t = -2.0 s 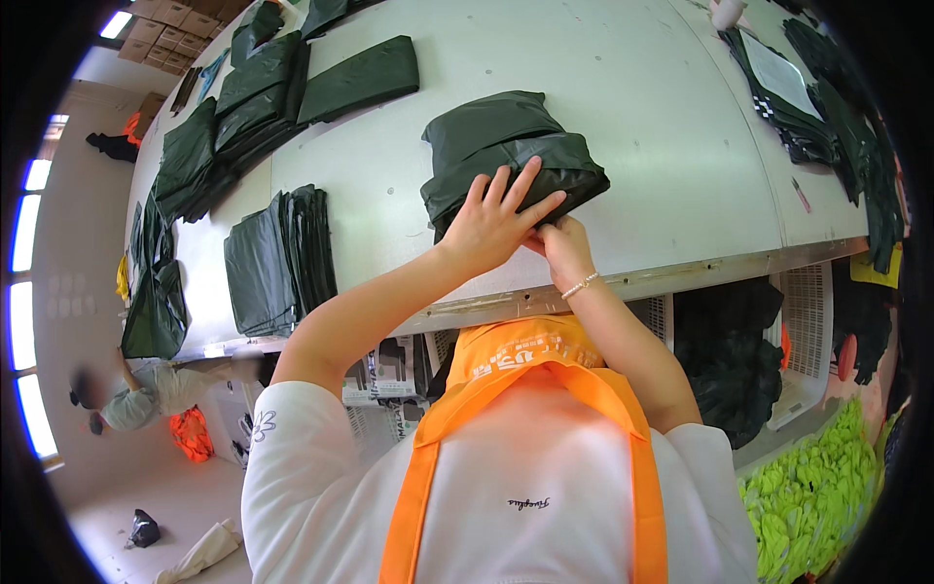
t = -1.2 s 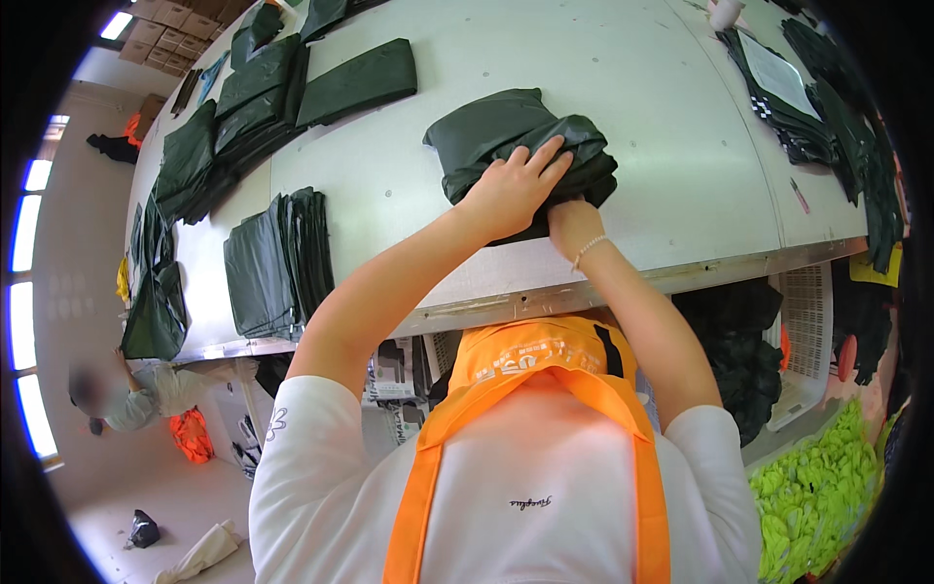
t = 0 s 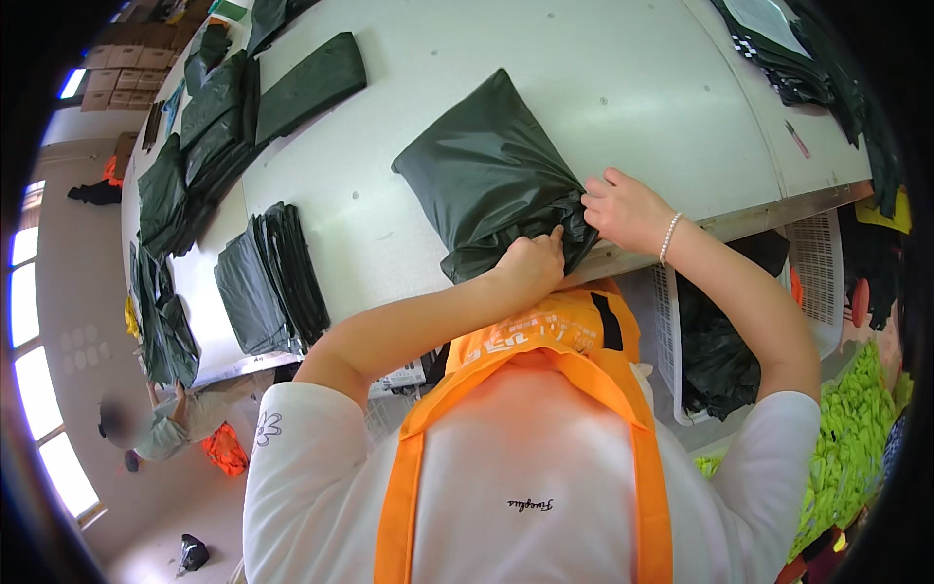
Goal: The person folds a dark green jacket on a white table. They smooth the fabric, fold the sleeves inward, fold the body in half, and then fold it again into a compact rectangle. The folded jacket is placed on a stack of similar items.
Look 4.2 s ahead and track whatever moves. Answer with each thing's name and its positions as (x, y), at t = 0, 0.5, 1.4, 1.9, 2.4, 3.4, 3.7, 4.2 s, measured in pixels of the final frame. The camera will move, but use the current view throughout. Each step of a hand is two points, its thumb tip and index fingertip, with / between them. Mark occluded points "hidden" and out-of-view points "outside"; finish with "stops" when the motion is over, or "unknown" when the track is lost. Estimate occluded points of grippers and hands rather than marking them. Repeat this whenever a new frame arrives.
dark green packed rainwear pouch: (492, 172) (483, 176) (490, 147) (498, 155) (512, 149) (516, 160) (514, 161) (499, 218)
left hand: (537, 269)/(553, 241) (542, 264)/(557, 236) (545, 196)/(569, 174) (518, 223)/(536, 199) (575, 209)/(571, 174) (579, 190)/(585, 162) (589, 153)/(592, 121) (550, 194)/(549, 167)
right hand: (602, 233)/(602, 219) (597, 214)/(585, 193) (510, 261)/(511, 252) (556, 242)/(556, 240) (581, 230)/(582, 230) (591, 223)/(590, 211) (607, 147)/(616, 132) (548, 161)/(556, 166)

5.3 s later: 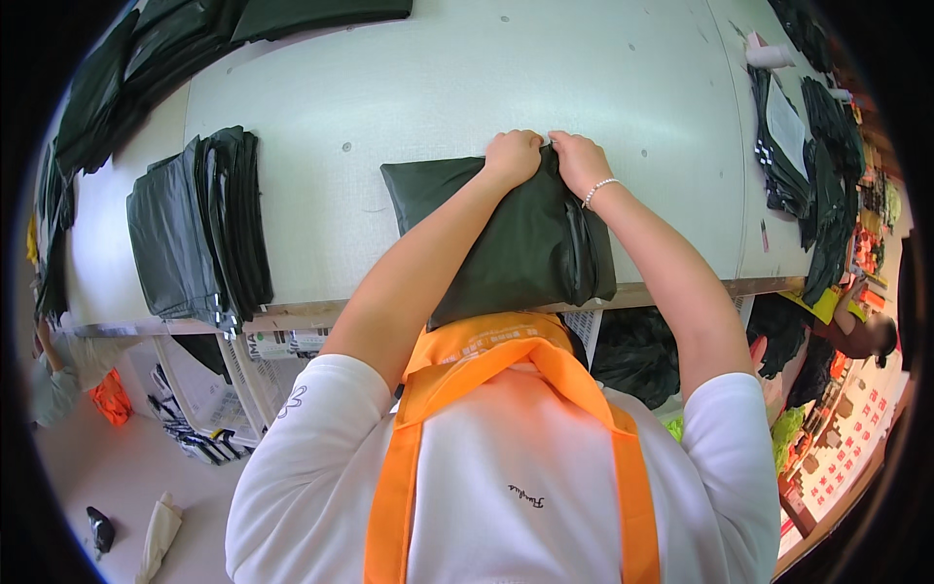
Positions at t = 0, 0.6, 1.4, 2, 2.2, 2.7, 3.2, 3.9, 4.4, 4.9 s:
dark green packed rainwear pouch: (504, 234) (503, 225) (497, 224) (502, 225) (500, 228) (499, 223) (505, 221) (519, 196) (405, 356) (346, 417)
left hand: (536, 142)/(535, 140) (537, 142)/(529, 143) (563, 167)/(527, 159) (567, 168)/(529, 152) (569, 198)/(525, 161) (566, 176)/(529, 156) (568, 177)/(533, 156) (494, 215)/(428, 185) (403, 412)/(358, 419) (358, 444)/(360, 446)
right hand: (557, 145)/(552, 132) (574, 185)/(573, 185) (570, 200)/(570, 192) (581, 264)/(588, 248) (572, 280)/(611, 247) (584, 237)/(586, 222) (579, 304)/(582, 303) (598, 208)/(601, 195) (428, 338)/(416, 293) (362, 418)/(354, 394)

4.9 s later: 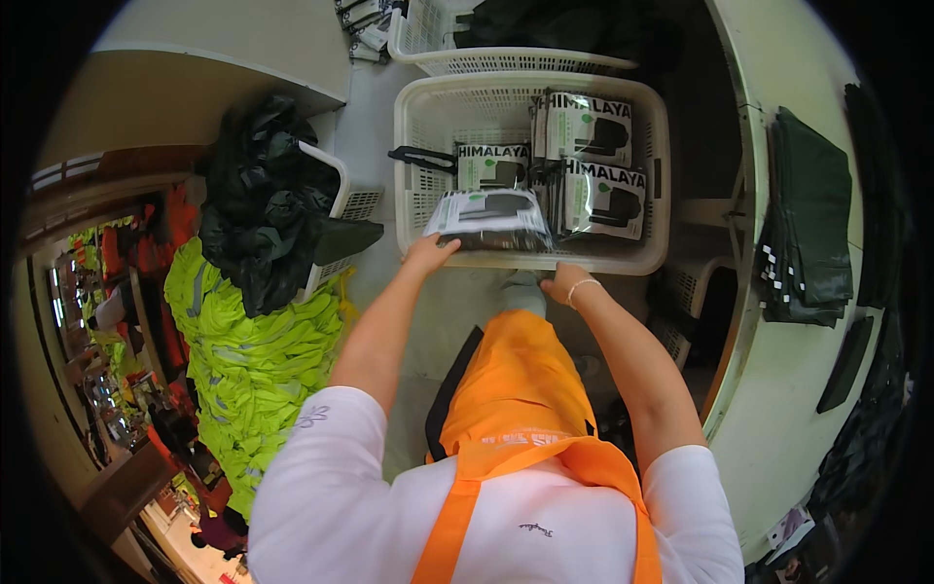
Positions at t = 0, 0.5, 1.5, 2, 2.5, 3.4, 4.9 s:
dark green rain jacket: hidden hidden (504, 485) (505, 497) (532, 550) (565, 576) (583, 565)
left hand: (459, 243)/(438, 233) (473, 275)/(462, 272) (637, 525)/(653, 532) (635, 525)/(653, 528) (546, 544)/(549, 525) (528, 578)/(549, 563) (663, 546)/(667, 544)
right hand: (541, 286)/(560, 270) (549, 348)/(555, 341) (509, 490)/(506, 501) (492, 501)/(492, 498) (504, 556)/(504, 558) outside outside

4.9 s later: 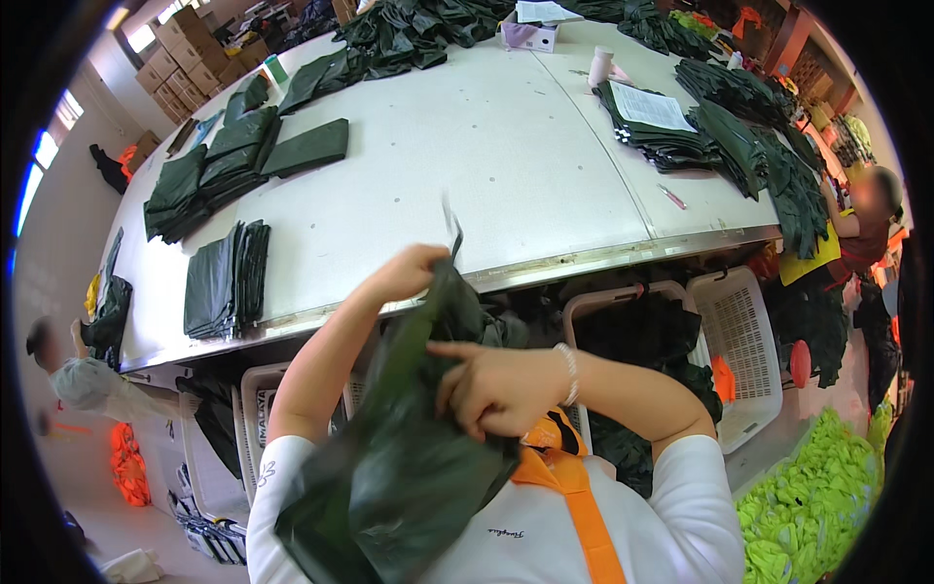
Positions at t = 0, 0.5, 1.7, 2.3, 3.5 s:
dark green rain jacket: (409, 431) (384, 344) (271, 194) (454, 222) (423, 223)
left hand: (441, 282)/(447, 272) (323, 269)/(317, 257) (132, 272)/(111, 264) (352, 187)/(340, 192) (437, 251)/(448, 260)
right hand: (491, 397)/(472, 414) (472, 334)/(473, 295) (679, 39)/(669, 3) (505, 150)/(510, 138) (498, 199)/(495, 198)

